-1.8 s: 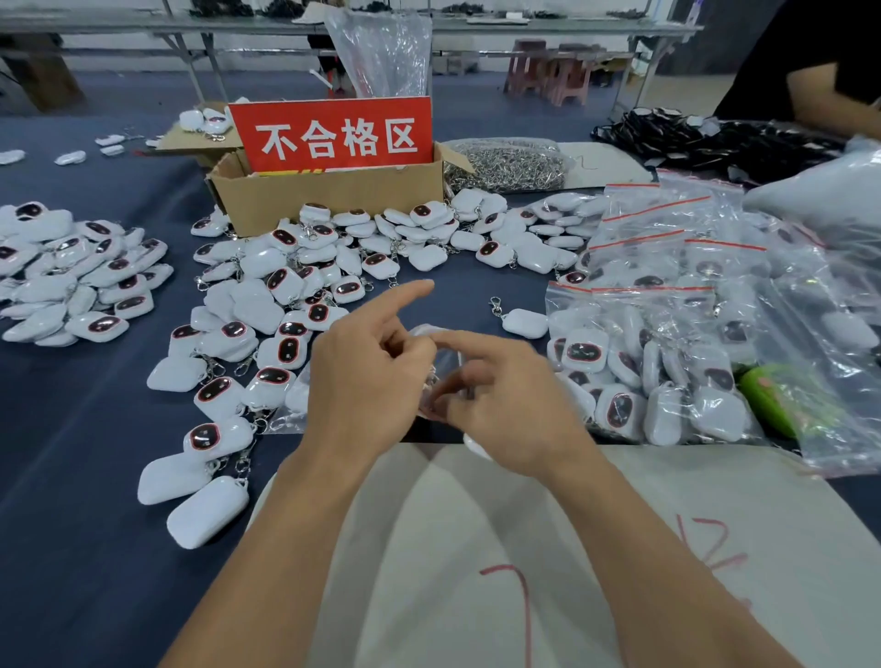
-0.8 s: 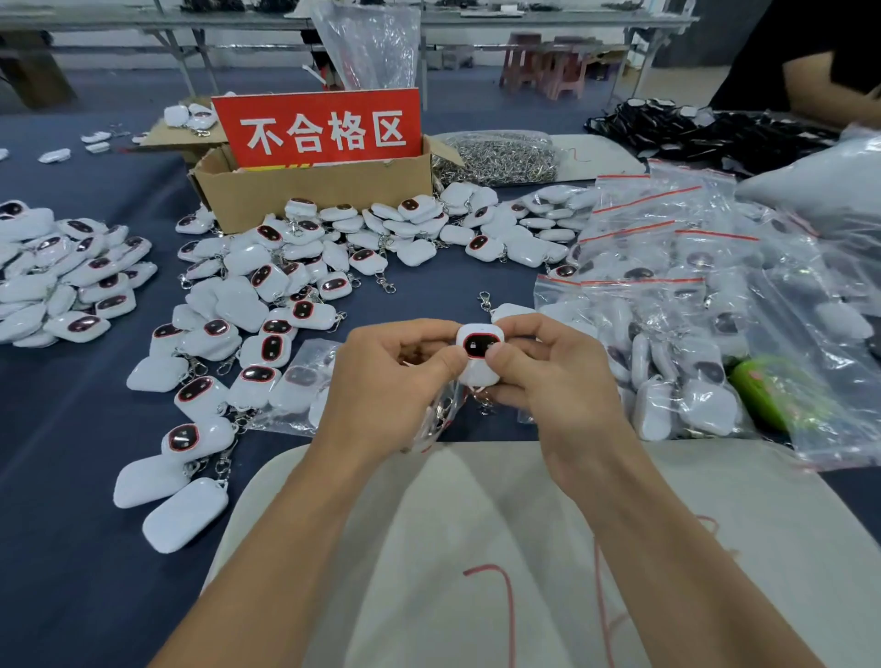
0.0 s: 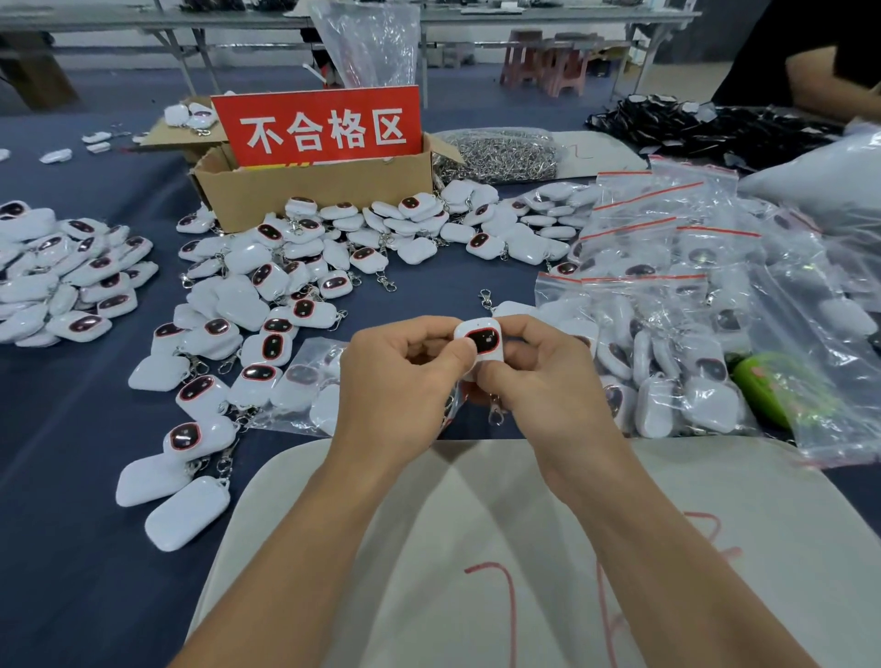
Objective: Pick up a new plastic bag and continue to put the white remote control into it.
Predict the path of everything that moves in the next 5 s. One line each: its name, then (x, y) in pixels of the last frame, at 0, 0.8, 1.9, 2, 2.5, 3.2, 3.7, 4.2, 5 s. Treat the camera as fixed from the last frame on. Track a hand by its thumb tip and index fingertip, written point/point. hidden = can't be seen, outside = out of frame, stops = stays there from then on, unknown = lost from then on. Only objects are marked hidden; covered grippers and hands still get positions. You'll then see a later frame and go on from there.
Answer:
clear zip bag of white remotes: (328, 388) (320, 387) (310, 387) (307, 386) (323, 388) (315, 386) (329, 386) (321, 389) (321, 390)
white keychain remote control: (479, 346) (482, 347) (446, 370) hidden hidden hidden hidden hidden hidden
white keychain remote control: (513, 310) (513, 310) (513, 310) (513, 310) (503, 312) (488, 356) (476, 356) (479, 362) (476, 351)
left hand: (472, 340)/(482, 323) (462, 350)/(470, 329) (416, 352)/(436, 277) (413, 347)/(442, 271) (431, 361)/(460, 312) (474, 338)/(469, 340) (459, 327)/(480, 318) (470, 337)/(489, 326) (475, 331)/(488, 323)
right hand: (470, 369)/(466, 337) (494, 350)/(492, 322) (445, 377)/(455, 396) (426, 375)/(422, 399) (511, 321)/(490, 304) (489, 349)/(519, 350) (479, 361)/(460, 337) (487, 363)/(469, 342) (474, 370)/(467, 348)

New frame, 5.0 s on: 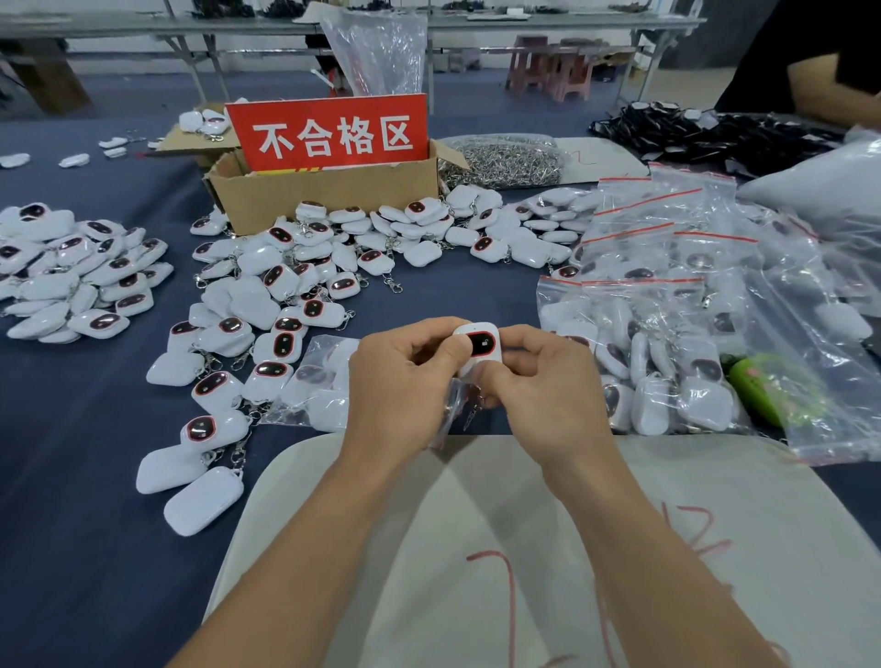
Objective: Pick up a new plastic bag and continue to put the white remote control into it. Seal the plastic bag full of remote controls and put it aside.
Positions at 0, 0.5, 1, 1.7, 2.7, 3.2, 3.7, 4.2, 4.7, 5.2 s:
clear zip bag of white remotes: (330, 384) (332, 386) (332, 385) (325, 385) (559, 389) (552, 376) (551, 383) (565, 395) (572, 404) (569, 405)
white keychain remote control: (478, 348) (491, 353) (487, 345) (478, 373) hidden hidden hidden hidden hidden hidden
left hand: (477, 329)/(490, 322) (465, 365)/(476, 350) (481, 363)/(488, 309) (451, 364)/(455, 374) (549, 327)/(557, 243) (482, 359)/(520, 313) (488, 339)/(500, 316) (495, 330)/(505, 313) (536, 346)/(544, 332) (545, 343)/(543, 335)
right hand: (476, 368)/(470, 347) (500, 356)/(488, 336) (501, 342)/(519, 329) (480, 368)/(494, 396) (611, 295)/(591, 310) (606, 301)/(592, 290) (622, 331)/(624, 317) (637, 343)/(650, 347) (618, 349)/(615, 342) (605, 353)/(609, 347)

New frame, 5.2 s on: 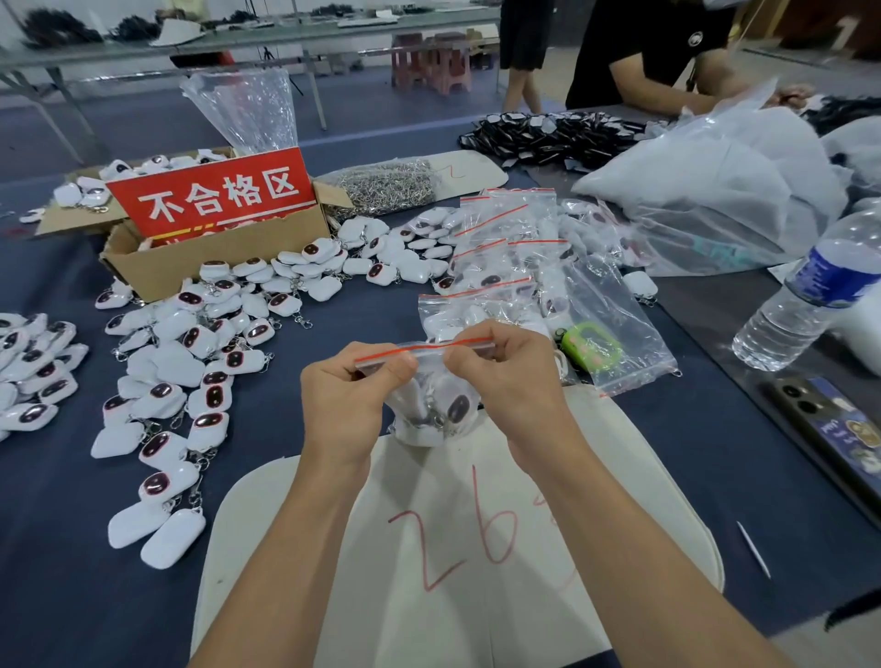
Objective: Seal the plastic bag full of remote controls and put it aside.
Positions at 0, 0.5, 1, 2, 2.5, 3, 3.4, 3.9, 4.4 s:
clear zip bag of white remotes: (431, 398) (434, 407) (432, 398) (438, 386) (439, 385) (432, 383) (438, 365) (476, 404) (482, 382)
empty clear zip bag: (614, 328) (614, 328) (614, 328) (614, 328) (614, 328) (614, 328) (614, 328) (614, 328) (646, 354)
left hand: (413, 358)/(408, 354) (424, 363)/(426, 352) (404, 358)/(405, 361) (408, 351)/(412, 336) (438, 425)/(433, 407) (403, 389)/(391, 345) (445, 388)/(401, 340) (477, 383)/(482, 379) (481, 349)/(483, 355)
right hand: (446, 359)/(441, 357) (426, 363)/(432, 365) (448, 357)/(451, 353) (410, 415)/(403, 398) (432, 382)/(424, 373) (438, 362)/(400, 373) (443, 352)/(396, 365) (511, 316)/(484, 317) (654, 393)/(651, 356)

